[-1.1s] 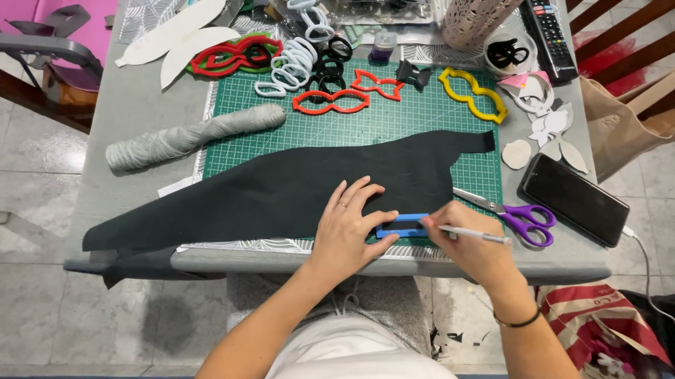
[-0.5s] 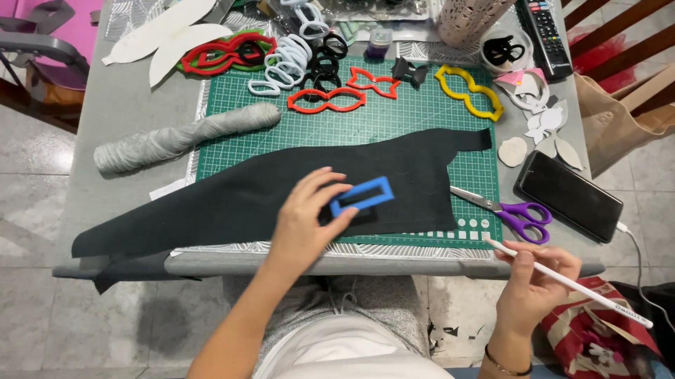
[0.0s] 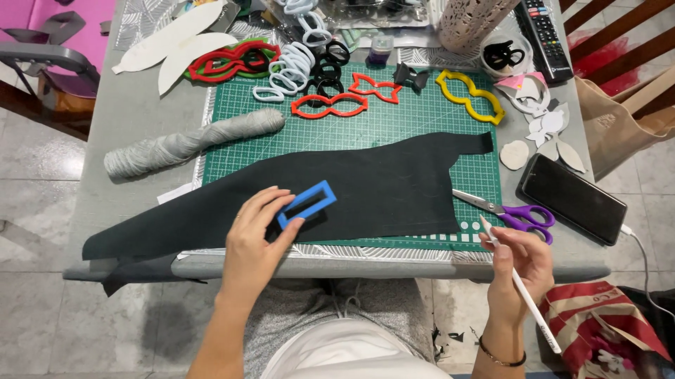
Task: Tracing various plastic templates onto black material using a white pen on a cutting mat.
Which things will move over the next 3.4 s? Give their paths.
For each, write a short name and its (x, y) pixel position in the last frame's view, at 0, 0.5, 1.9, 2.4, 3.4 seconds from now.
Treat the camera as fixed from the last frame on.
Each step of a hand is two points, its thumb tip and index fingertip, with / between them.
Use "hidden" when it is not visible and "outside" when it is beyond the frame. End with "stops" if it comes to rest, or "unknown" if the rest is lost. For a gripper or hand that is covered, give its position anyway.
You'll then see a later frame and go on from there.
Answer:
blue rectangular plastic template: (307, 205) (360, 216) stops
white pen: (520, 284) (437, 235) (422, 225) (464, 232) (409, 219)
left hand: (300, 218)/(293, 198) (354, 227)/(351, 203) (358, 224)/(349, 204) (359, 224)/(353, 206) (359, 223)/(355, 205)
right hand: (503, 242)/(506, 233) (402, 226)/(405, 203) (387, 225)/(389, 204) (460, 222)/(426, 194) (370, 214)/(383, 214)

